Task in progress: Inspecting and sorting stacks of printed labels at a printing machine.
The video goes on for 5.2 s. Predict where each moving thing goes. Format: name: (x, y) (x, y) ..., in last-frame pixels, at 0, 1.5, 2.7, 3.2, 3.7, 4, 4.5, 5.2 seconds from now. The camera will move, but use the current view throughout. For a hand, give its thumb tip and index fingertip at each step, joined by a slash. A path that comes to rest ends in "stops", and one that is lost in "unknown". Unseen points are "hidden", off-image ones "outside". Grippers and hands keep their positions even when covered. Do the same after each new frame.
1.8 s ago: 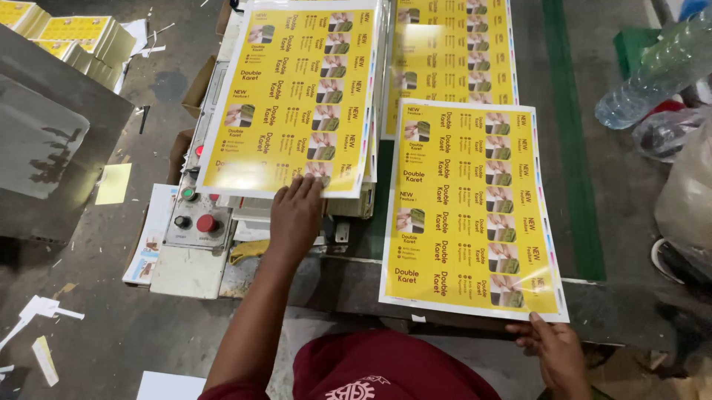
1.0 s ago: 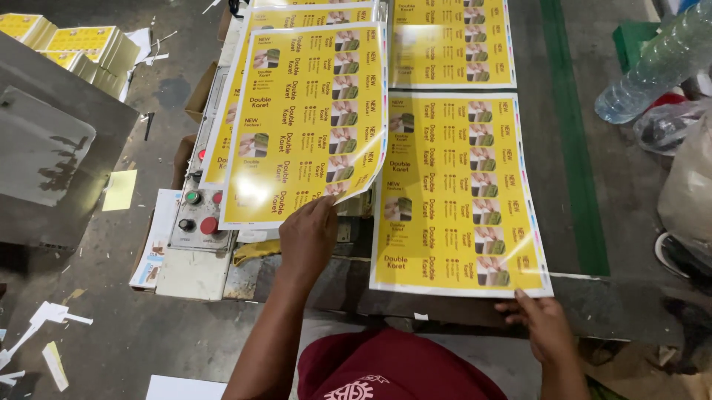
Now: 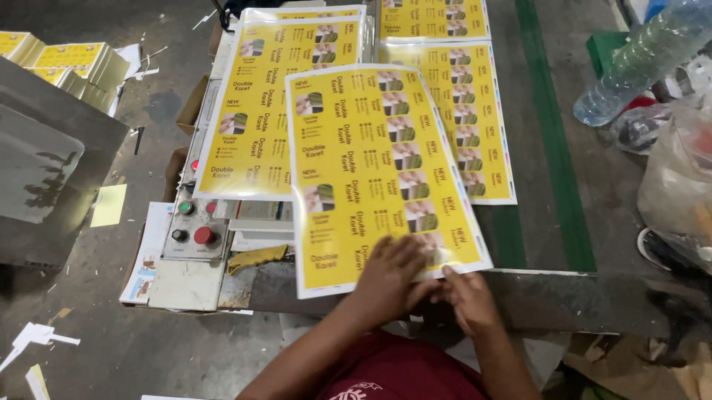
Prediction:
yellow printed label sheet: (380, 178) (439, 197) (428, 54) stops
yellow printed label sheet: (267, 106) (288, 125) (360, 184) (448, 201) (457, 202) (444, 189) (418, 60) (418, 60)
yellow printed label sheet: hidden (338, 192) (338, 192) (283, 123) (299, 132) (302, 135) (302, 142) (371, 201)
left hand: (437, 285)/(426, 255) (304, 203)/(305, 190) (412, 272)/(406, 243) (324, 227)/(314, 191) (319, 219)/(321, 196) (325, 219)/(325, 203) (332, 226)/(334, 207) (391, 241)/(384, 211)
right hand: (449, 273)/(440, 266) (503, 295)/(499, 294) (454, 273)/(446, 267) (533, 303)/(531, 296) (530, 312)/(526, 310) (512, 299)/(513, 299) (504, 271)/(509, 259) (490, 282)/(483, 269)

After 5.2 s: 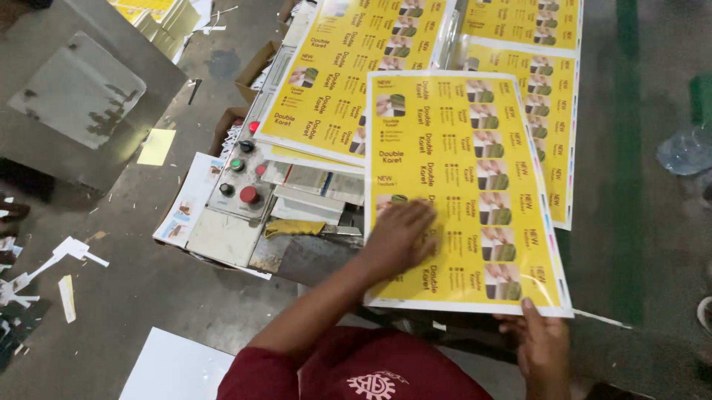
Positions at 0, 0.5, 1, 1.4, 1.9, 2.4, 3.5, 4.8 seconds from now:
yellow printed label sheet: (462, 189) (519, 219) (542, 215) (548, 192) (572, 37) stops
yellow printed label sheet: (347, 69) (347, 69) (427, 77) (442, 91) (430, 100) (450, 167) (527, 224) (575, 71)
yellow printed label sheet: hidden hidden hidden (300, 85) (300, 85) (300, 85) (369, 97) (420, 163)
left hand: (435, 239)/(435, 208) (367, 195)/(358, 158) (367, 172)/(367, 164) (378, 200)/(379, 192) (385, 206)/(386, 201) (467, 294)/(466, 274) (363, 180)/(365, 167) (446, 273)/(451, 253)
right hand: (527, 305)/(522, 291) (571, 346)/(565, 341) (562, 349)/(555, 344) (538, 329)/(531, 326) (541, 284)/(545, 275) (472, 285)/(462, 283) (552, 350)/(544, 348) (469, 304)/(467, 281)

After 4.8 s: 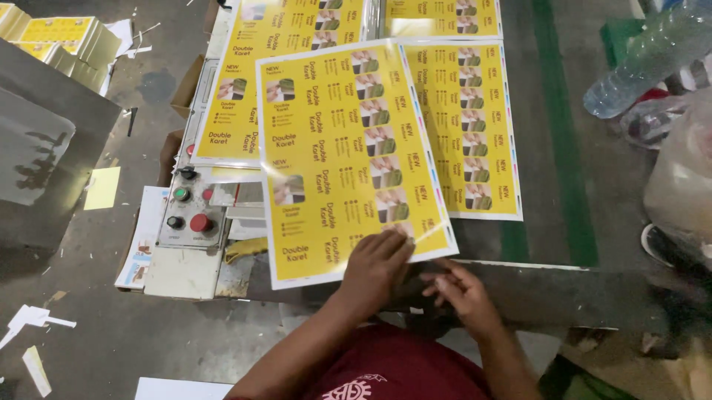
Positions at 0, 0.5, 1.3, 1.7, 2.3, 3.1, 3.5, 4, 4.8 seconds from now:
yellow printed label sheet: (350, 164) (409, 185) (464, 196) (454, 179) (454, 33) stops
yellow printed label sheet: (250, 72) (250, 72) (305, 85) (318, 100) (314, 109) (407, 187) (477, 200) (468, 198) (473, 123)
yellow printed label sheet: hidden hidden hidden (224, 95) (224, 95) (224, 95) (224, 95) (303, 104) (305, 115)
left hand: (410, 262)/(410, 241) (346, 202)/(343, 178) (313, 183)/(312, 168) (321, 197)/(321, 188) (323, 201)/(325, 195) (362, 212)/(360, 195) (328, 188)/(305, 156) (317, 189)/(314, 176) (318, 200)/(321, 190)
right hand: (442, 284)/(437, 261) (499, 285)/(495, 278) (530, 313)/(527, 307) (512, 299)/(510, 295) (502, 262)/(511, 250) (491, 278)/(485, 270) (541, 304)/(539, 298) (525, 311)/(521, 308) (505, 250)/(512, 242)

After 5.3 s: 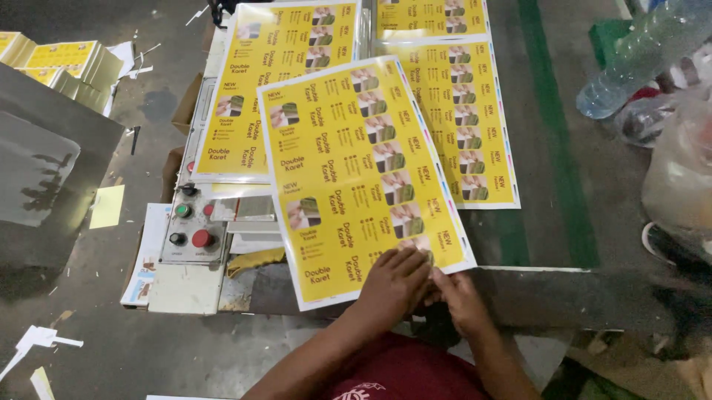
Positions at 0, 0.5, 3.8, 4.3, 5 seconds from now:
yellow printed label sheet: (358, 180) (432, 203) (411, 34) stops
yellow printed label sheet: (267, 72) (267, 72) hidden (430, 177) (422, 53)
yellow printed label sheet: hidden hidden (254, 102) (278, 116) (291, 131)
left hand: (427, 282)/(427, 264) (332, 195)/(309, 172) (297, 170)/(296, 165) (293, 207)/(289, 198) (327, 223)/(327, 210)
right hand: (438, 274)/(430, 267) (518, 286)/(516, 276) unknown

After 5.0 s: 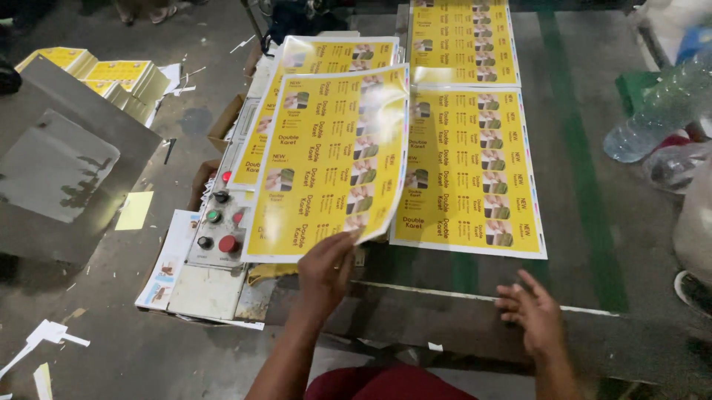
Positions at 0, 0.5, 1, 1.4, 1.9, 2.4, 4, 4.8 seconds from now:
yellow printed label sheet: (330, 161) (364, 208) (484, 244) (483, 246) (465, 213) (463, 63) stops
yellow printed label sheet: (261, 117) (261, 117) (261, 117) (319, 133) (323, 145) (335, 158) (467, 245) (451, 98)
yellow printed label sheet: hidden hidden hidden hidden (263, 122) (263, 122) (302, 149) (334, 168)
left hand: (354, 252)/(355, 238) (416, 295)/(415, 269) (353, 223)/(333, 187) (330, 209)/(331, 203) (329, 224)/(329, 215) (365, 255)/(369, 240) (320, 222)/(319, 209) (358, 252)/(361, 236)
right hand: (516, 288)/(520, 274) (463, 301)/(457, 294) (569, 358)/(563, 354) (564, 358)/(560, 354) (531, 315)/(531, 310) (495, 309)/(496, 290) (541, 349)/(539, 336) (507, 315)/(509, 298)

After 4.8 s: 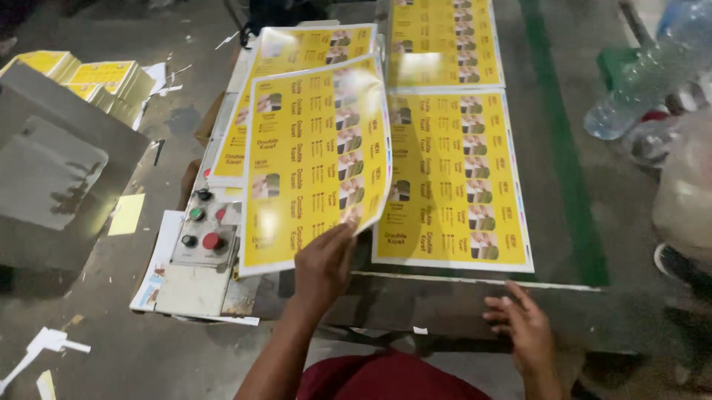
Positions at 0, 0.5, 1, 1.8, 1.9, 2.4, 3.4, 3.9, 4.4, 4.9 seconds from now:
yellow printed label sheet: (317, 164) (464, 217) (532, 243) (477, 218) (475, 211) (462, 188) (450, 73) stops
yellow printed label sheet: (239, 111) (239, 111) (239, 111) (321, 134) (323, 138) (320, 150) (424, 212) (482, 228) (465, 234) (458, 192)
yellow printed label sheet: hidden hidden hidden (281, 117) (281, 117) (281, 117) (281, 117) (299, 119) (334, 141) (334, 149)
left hand: (352, 245)/(354, 229) (412, 288)/(423, 269) (330, 214)/(317, 189) (307, 217)/(305, 214) (315, 219)/(312, 213) (313, 227)/(314, 223) (375, 240)/(376, 230) (327, 212)/(321, 192) (324, 223)/(325, 216) (324, 224)/(324, 219)
right hand: (506, 300)/(508, 283) (458, 300)/(448, 293) (528, 343)/(518, 333) (525, 334)/(519, 327) (523, 327)/(518, 320) (517, 282)/(519, 272) (501, 301)/(497, 293) (553, 333)/(548, 327) (527, 340)/(520, 338) (505, 275)/(503, 272)

